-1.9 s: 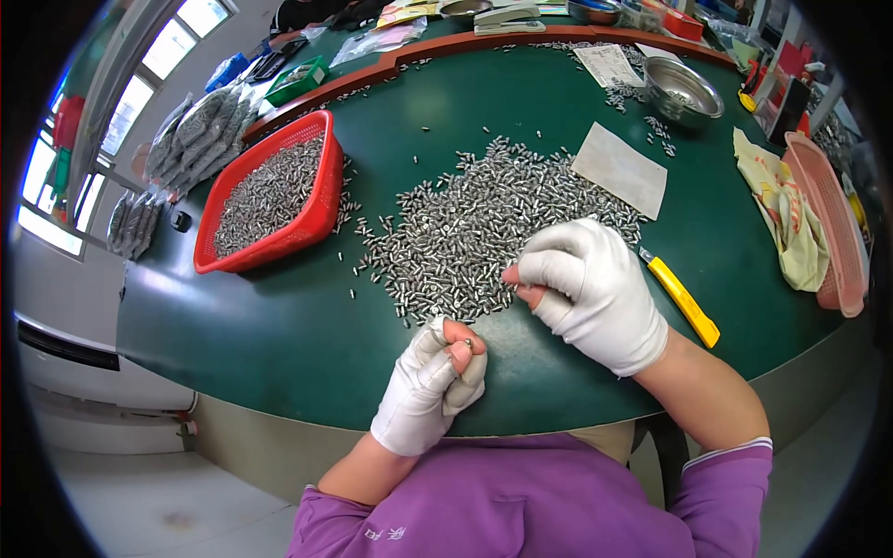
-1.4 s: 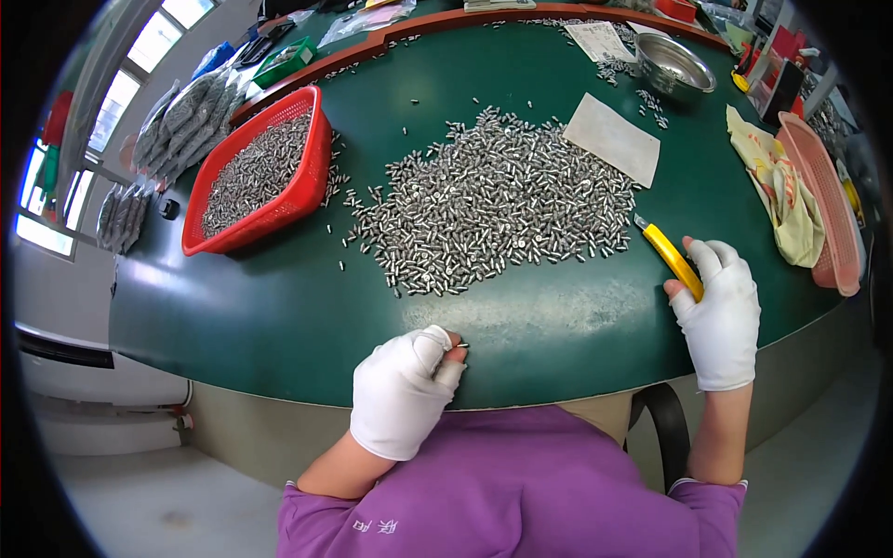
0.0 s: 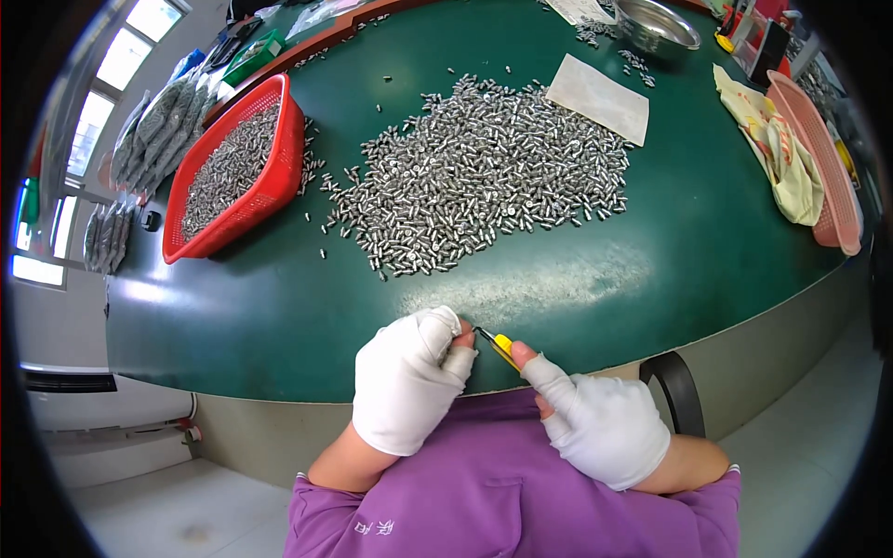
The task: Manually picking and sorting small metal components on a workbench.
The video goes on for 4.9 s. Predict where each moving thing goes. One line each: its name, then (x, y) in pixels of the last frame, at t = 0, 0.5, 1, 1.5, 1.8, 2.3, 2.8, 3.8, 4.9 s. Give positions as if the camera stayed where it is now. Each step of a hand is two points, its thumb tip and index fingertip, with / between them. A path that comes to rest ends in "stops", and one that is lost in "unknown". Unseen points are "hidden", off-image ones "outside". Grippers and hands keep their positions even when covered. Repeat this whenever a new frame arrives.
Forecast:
yellow utility knife: (509, 350) (509, 342) (663, 194) (681, 218) (681, 218) (681, 218) (681, 218) (681, 218) (704, 203)
small metal pin: (470, 331) (471, 327) (439, 298) hidden hidden hidden hidden hidden hidden
small metal pin: hidden hidden hidden hidden hidden hidden hidden (497, 303) (448, 335)
left hand: (467, 337)/(454, 341) (455, 335)/(454, 329) (425, 305)/(433, 294) (415, 309)/(433, 295) (410, 306)/(427, 292) (481, 307)/(489, 299) (474, 303)/(478, 295) (493, 307)/(483, 304) (445, 348)/(439, 338)
right hand: (547, 405)/(518, 344) (564, 385)/(528, 329) (647, 239)/(636, 201) (524, 242)/(531, 237) (518, 236)/(522, 230) (492, 320)/(490, 286) (503, 290)/(496, 266) (498, 297)/(479, 280) (709, 238)/(717, 222)

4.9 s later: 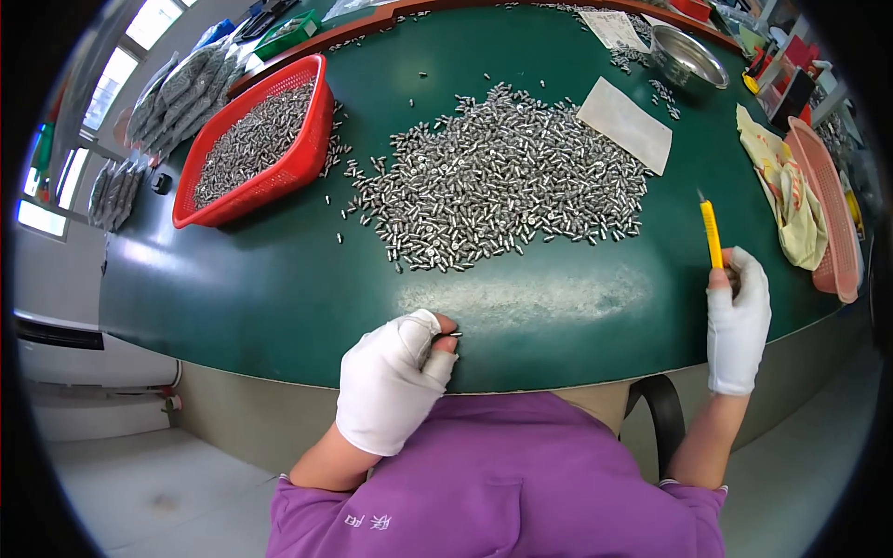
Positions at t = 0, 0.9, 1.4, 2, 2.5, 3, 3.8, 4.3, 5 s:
yellow utility knife: (713, 237) (488, 370) (484, 367) (388, 371) (624, 262) (673, 255) (733, 247) stops
small metal pin: (455, 333) (457, 354) (457, 355) (256, 334) (297, 326) hidden hidden hidden hidden
left hand: (450, 346)/(445, 336) (449, 365)/(437, 366) (449, 366)/(438, 366) (238, 344)/(258, 329) (279, 325)/(297, 325) (439, 293)/(442, 275) (505, 293)/(508, 287) (484, 274)/(501, 299) (482, 286)/(500, 286)
right hand: (713, 271)/(723, 257) (524, 425)/(492, 366) (528, 421)/(491, 366) (419, 406)/(400, 354) (620, 284)/(617, 235) (693, 248)/(704, 215) (513, 295)/(509, 278) (520, 293)/(515, 274) (541, 245)/(535, 233)

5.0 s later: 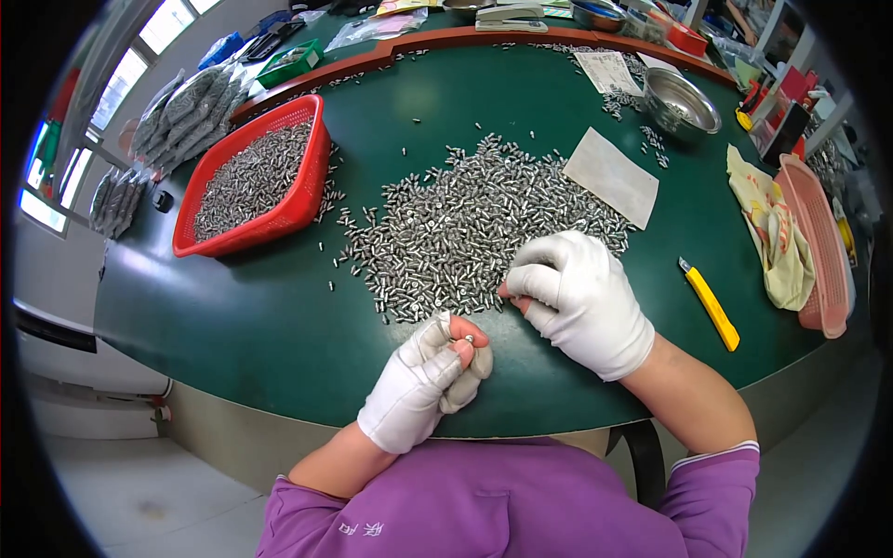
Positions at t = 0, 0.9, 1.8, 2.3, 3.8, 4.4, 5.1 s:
right hand: (522, 301)/(515, 292) (491, 350)/(495, 328) (513, 310)/(514, 294) (490, 344)/(494, 321) (523, 307)/(527, 293) (489, 361)/(497, 333) (534, 290)/(537, 280)

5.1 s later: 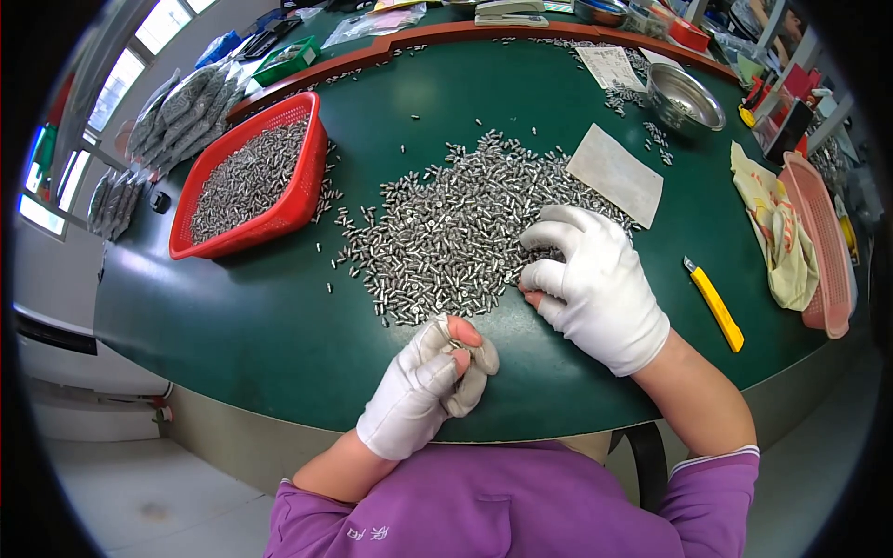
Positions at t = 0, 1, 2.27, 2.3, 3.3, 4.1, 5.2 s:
yellow utility knife: (714, 304) (714, 304) (714, 304) (714, 304) (714, 304) (714, 304) (734, 288)
small metal pin: hidden hidden hidden hidden hidden (482, 350) (467, 378)
left hand: (459, 348)/(477, 342) (468, 351)/(480, 344) (460, 352)/(477, 340) (464, 352)/(480, 339) (475, 351)/(490, 352) (476, 351)/(485, 350) (459, 390)/(457, 382)
right hand: (537, 291)/(539, 280) (495, 359)/(494, 337) (523, 328)/(526, 313) (519, 333)/(521, 316) (498, 361)/(489, 342) (554, 249)/(561, 239) (734, 311)/(741, 302)

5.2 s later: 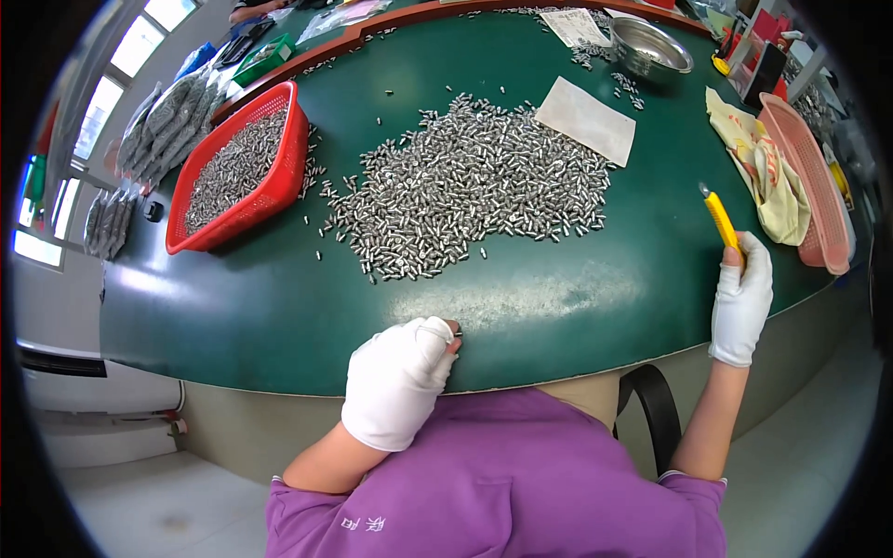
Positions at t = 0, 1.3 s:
yellow utility knife: (723, 223) (492, 355)
right hand: (725, 247)/(733, 239) (533, 414)/(501, 355)

